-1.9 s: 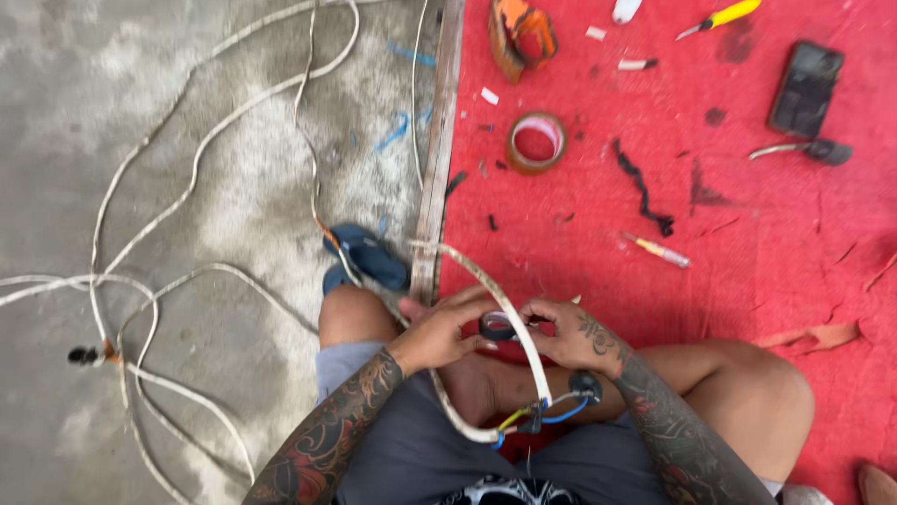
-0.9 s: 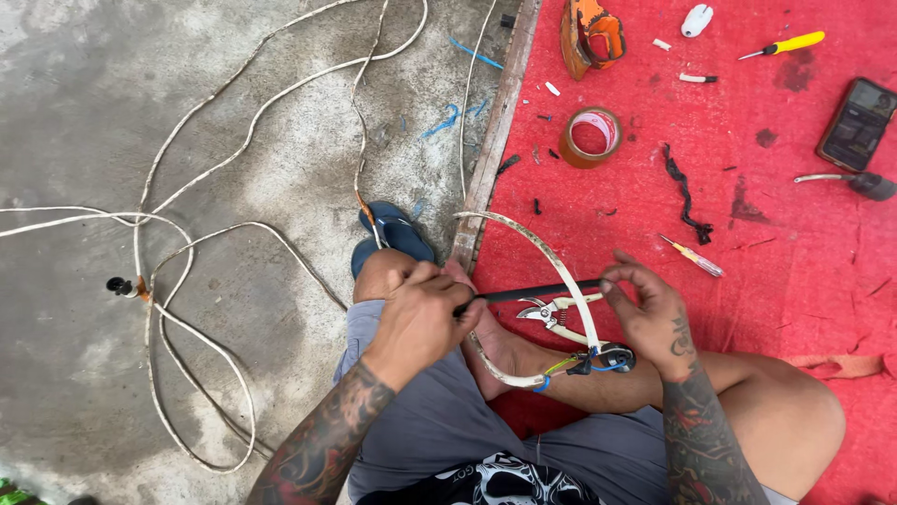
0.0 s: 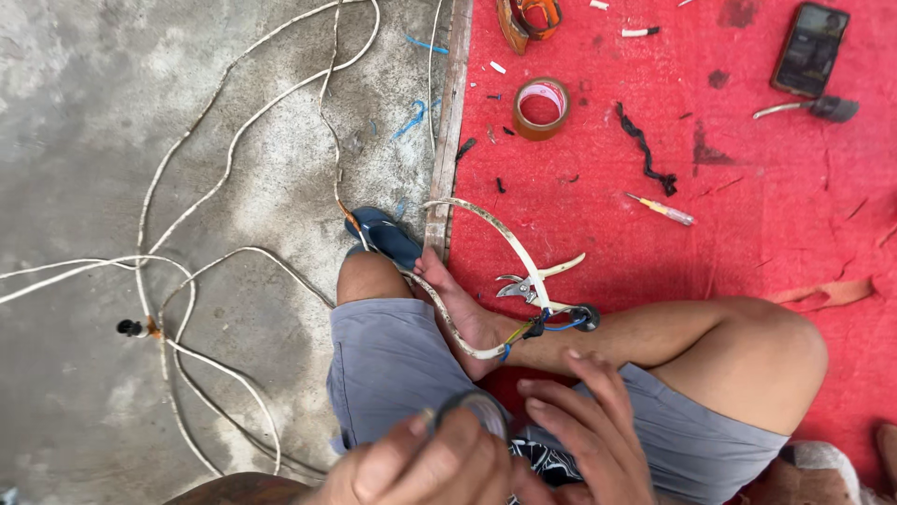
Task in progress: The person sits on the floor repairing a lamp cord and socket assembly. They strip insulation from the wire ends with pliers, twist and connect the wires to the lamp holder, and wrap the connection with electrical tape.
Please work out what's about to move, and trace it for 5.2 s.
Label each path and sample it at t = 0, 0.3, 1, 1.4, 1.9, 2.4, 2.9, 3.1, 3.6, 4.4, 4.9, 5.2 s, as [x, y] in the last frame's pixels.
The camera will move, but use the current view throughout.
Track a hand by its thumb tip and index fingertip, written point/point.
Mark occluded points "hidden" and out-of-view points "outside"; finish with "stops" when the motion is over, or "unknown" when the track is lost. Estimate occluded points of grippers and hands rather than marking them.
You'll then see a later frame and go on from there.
black electrical tape roll: [474, 418] [534, 470] hidden hidden hidden hidden [469, 261] [498, 241] stops
white cord with black lamp socket: [544, 307] [544, 307] [544, 307] [544, 307] [544, 307] [544, 307] [544, 307] [584, 331] [588, 343] [523, 291] [515, 281] [515, 280]
left hand: [489, 449]/[476, 441] [505, 476]/[515, 479] [493, 473]/[507, 475] [478, 489]/[494, 489] [442, 481]/[460, 475] [430, 411]/[444, 397] [470, 285]/[474, 273] [498, 260]/[496, 259] [527, 301]/[521, 294] [543, 350]/[558, 333] [542, 387]/[551, 364] [549, 392]/[552, 369]
right hand: [514, 452]/[542, 406] [565, 502]/[573, 485] [455, 240]/[395, 295] [431, 235]/[382, 280] [400, 256]/[368, 288] [370, 292]/[354, 309] [595, 444]/[597, 439] [595, 394]/[591, 389] [636, 426]/[628, 408] [613, 431]/[615, 415] [599, 443]/[592, 429] [597, 444]/[601, 416]

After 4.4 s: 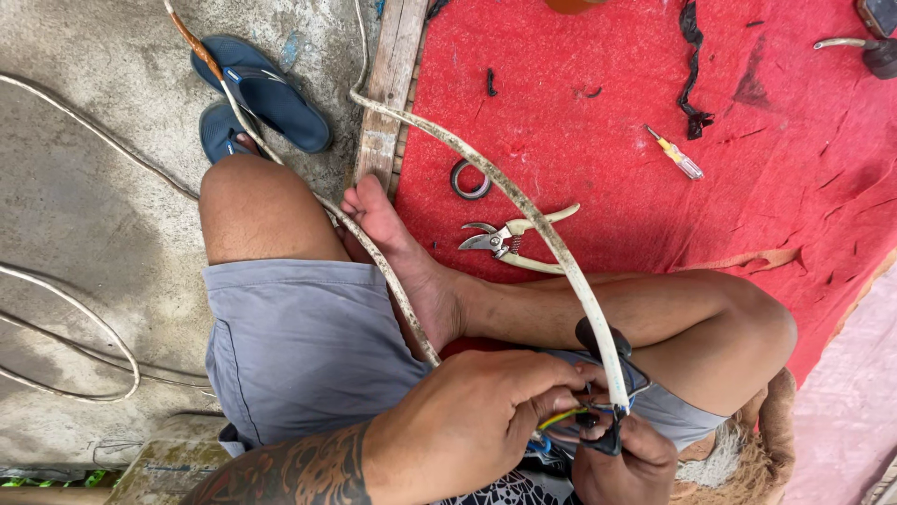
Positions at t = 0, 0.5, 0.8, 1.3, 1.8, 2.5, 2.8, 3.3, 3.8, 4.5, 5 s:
white cord with black lamp socket: [619, 404] [620, 398] [622, 396] [621, 399] [622, 401] [632, 397] [627, 413] [621, 413] [621, 428] [637, 450] [614, 435]
left hand: [570, 404]/[590, 379] [553, 437]/[569, 410] [567, 450]/[569, 415] [570, 409]/[584, 381] [568, 437]/[567, 417] [561, 406]/[555, 385] [532, 378]/[523, 362] [557, 405]/[554, 397] [571, 419]/[578, 405] [545, 434]/[550, 428] [485, 402]/[495, 394]
right hand: [587, 428]/[590, 411] [580, 455]/[574, 437] [576, 452]/[587, 427] [576, 432]/[580, 425] [559, 425]/[556, 404] [545, 386]/[565, 349] [534, 386]/[549, 346] [559, 346]/[550, 332] [544, 323]/[542, 279] [567, 418]/[558, 398] [526, 432]/[550, 418]

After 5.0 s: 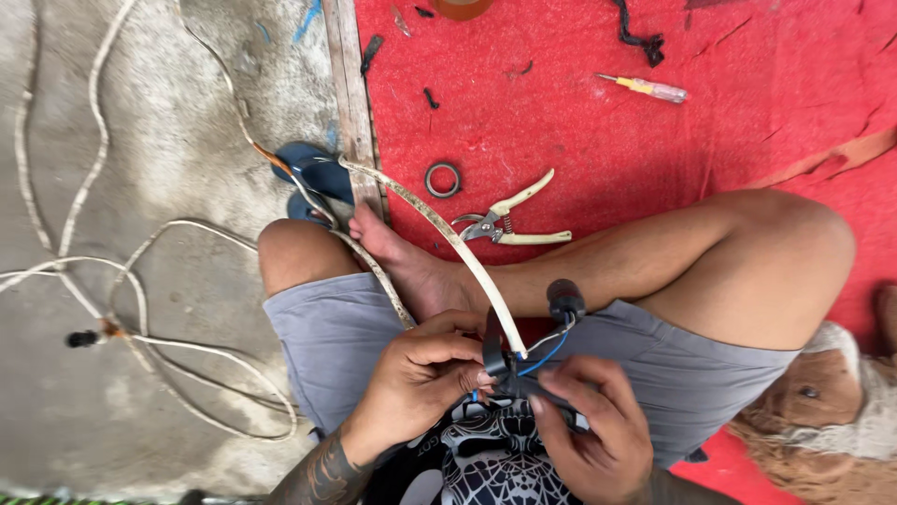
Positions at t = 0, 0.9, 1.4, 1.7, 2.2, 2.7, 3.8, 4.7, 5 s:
white cord with black lamp socket: [519, 352] [486, 396] [515, 390] [498, 374] [388, 269] [405, 300] [364, 310] [355, 322] [350, 315]
left hand: [485, 369]/[492, 359] [424, 411]/[472, 412] [468, 443]/[490, 419] [457, 408]/[474, 400] [386, 310]/[398, 305] [390, 342]/[390, 351] [341, 363]/[360, 356] [339, 367]/[360, 363] [333, 364]/[352, 357]
right hand: [535, 393]/[546, 373] [509, 460]/[507, 424] [528, 434]/[549, 426] [518, 423]/[533, 429] [412, 323]/[406, 271] [408, 354]/[408, 306] [398, 362]/[391, 329] [363, 371]/[376, 346] [378, 380]/[379, 365]

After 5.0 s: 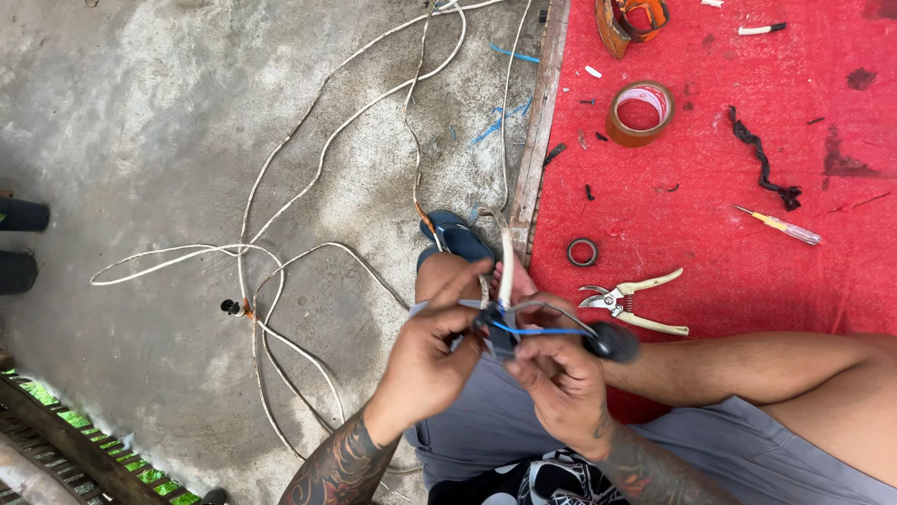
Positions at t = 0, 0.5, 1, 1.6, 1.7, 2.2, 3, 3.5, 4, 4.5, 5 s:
white cord with black lamp socket: [503, 309] [494, 304] [513, 309] [514, 312] [513, 318] [529, 334] [546, 340] [591, 386] [578, 394] [563, 391] [547, 376]
left hand: [477, 342]/[496, 340] [471, 338]/[481, 335] [498, 333]/[494, 324] [492, 334]/[491, 329] [495, 338]/[491, 329] [507, 351]/[486, 352] [527, 362]/[503, 303] [535, 378]/[532, 364] [536, 396]/[534, 384] [522, 395]/[516, 389] [503, 389]/[497, 381]
right hand: [504, 371]/[514, 354] [533, 397]/[514, 362] [511, 334]/[517, 320] [513, 313]/[513, 309] [513, 313]/[504, 303] [517, 341]/[514, 336] [521, 372]/[488, 251] [580, 372]/[575, 355] [572, 439]/[567, 425] [566, 429]/[562, 409] [548, 417]/[547, 396]

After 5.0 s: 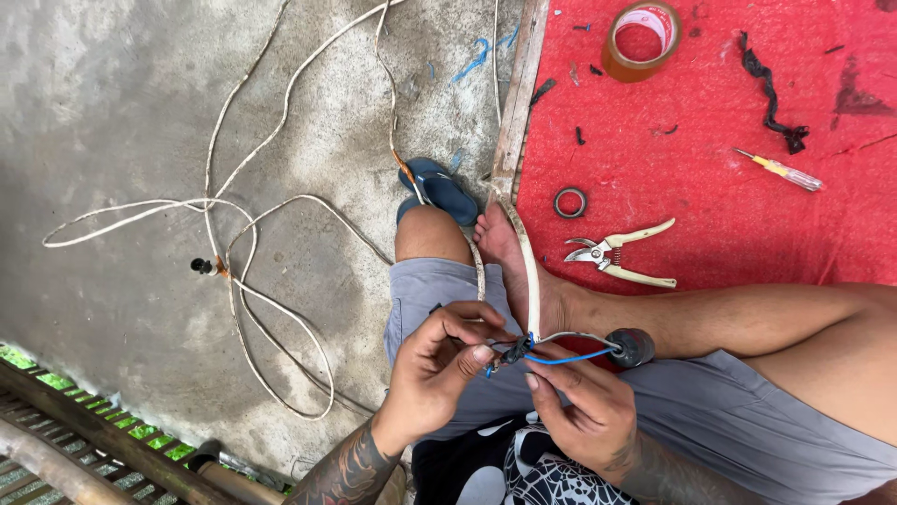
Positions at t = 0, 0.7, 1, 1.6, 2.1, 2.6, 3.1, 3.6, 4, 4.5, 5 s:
white cord with black lamp socket: [531, 338] [532, 343] [542, 342] [544, 350] [556, 341] [583, 339] [587, 351] [609, 329] [589, 274] [536, 255] [561, 264]
left hand: [485, 353]/[479, 345] [502, 373]/[490, 332] [494, 387]/[474, 256] [510, 374]/[442, 279] [512, 372]/[465, 269] [548, 393]/[553, 351] [526, 334]/[554, 321] [634, 272]/[649, 221] [640, 219]/[667, 176] [583, 192]/[610, 143] [598, 201]/[620, 146]
right hand: [531, 378]/[531, 358] [529, 386]/[532, 357] [540, 378]/[541, 358] [547, 388]/[551, 367] [546, 380]/[556, 371] [605, 380]/[597, 351] [586, 387]/[581, 371] [603, 382]/[600, 368] [614, 347]/[621, 328] [560, 296]/[587, 249] [574, 317]/[599, 264]

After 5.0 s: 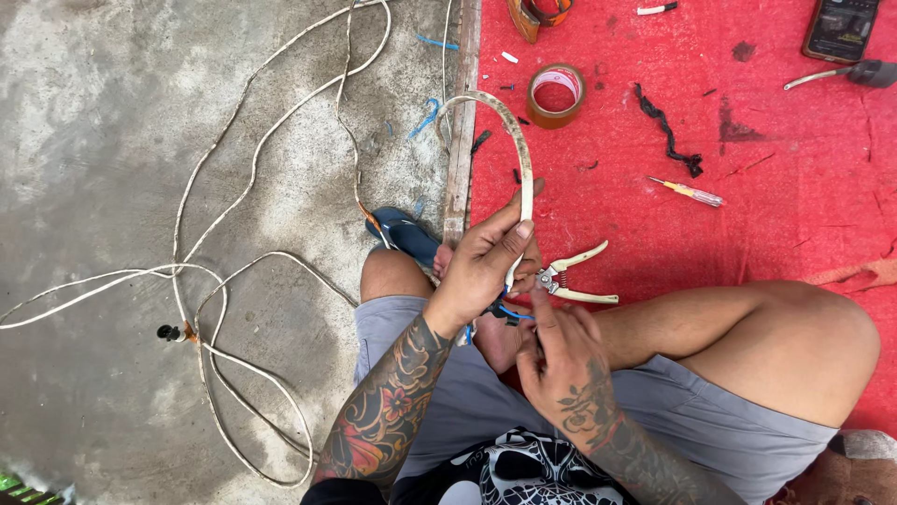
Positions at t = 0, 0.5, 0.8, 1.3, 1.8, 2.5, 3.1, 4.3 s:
white cord with black lamp socket: [506, 288] [498, 296] [491, 297] [519, 277] [540, 295] [623, 352] [629, 360] [474, 327]
left hand: [528, 228]/[542, 182] [516, 232]/[523, 184] [506, 236]/[514, 187] [495, 260]/[519, 237] [512, 333]/[528, 287] [579, 382]/[577, 350] [595, 404]/[575, 365] [453, 340]/[454, 344]
right hand: [526, 336]/[539, 284] [522, 359]/[512, 322] [527, 356]/[509, 314] [567, 325]/[546, 291] [537, 389]/[561, 335] [623, 383]/[607, 369] [614, 400]/[594, 384] [489, 337]/[491, 335]

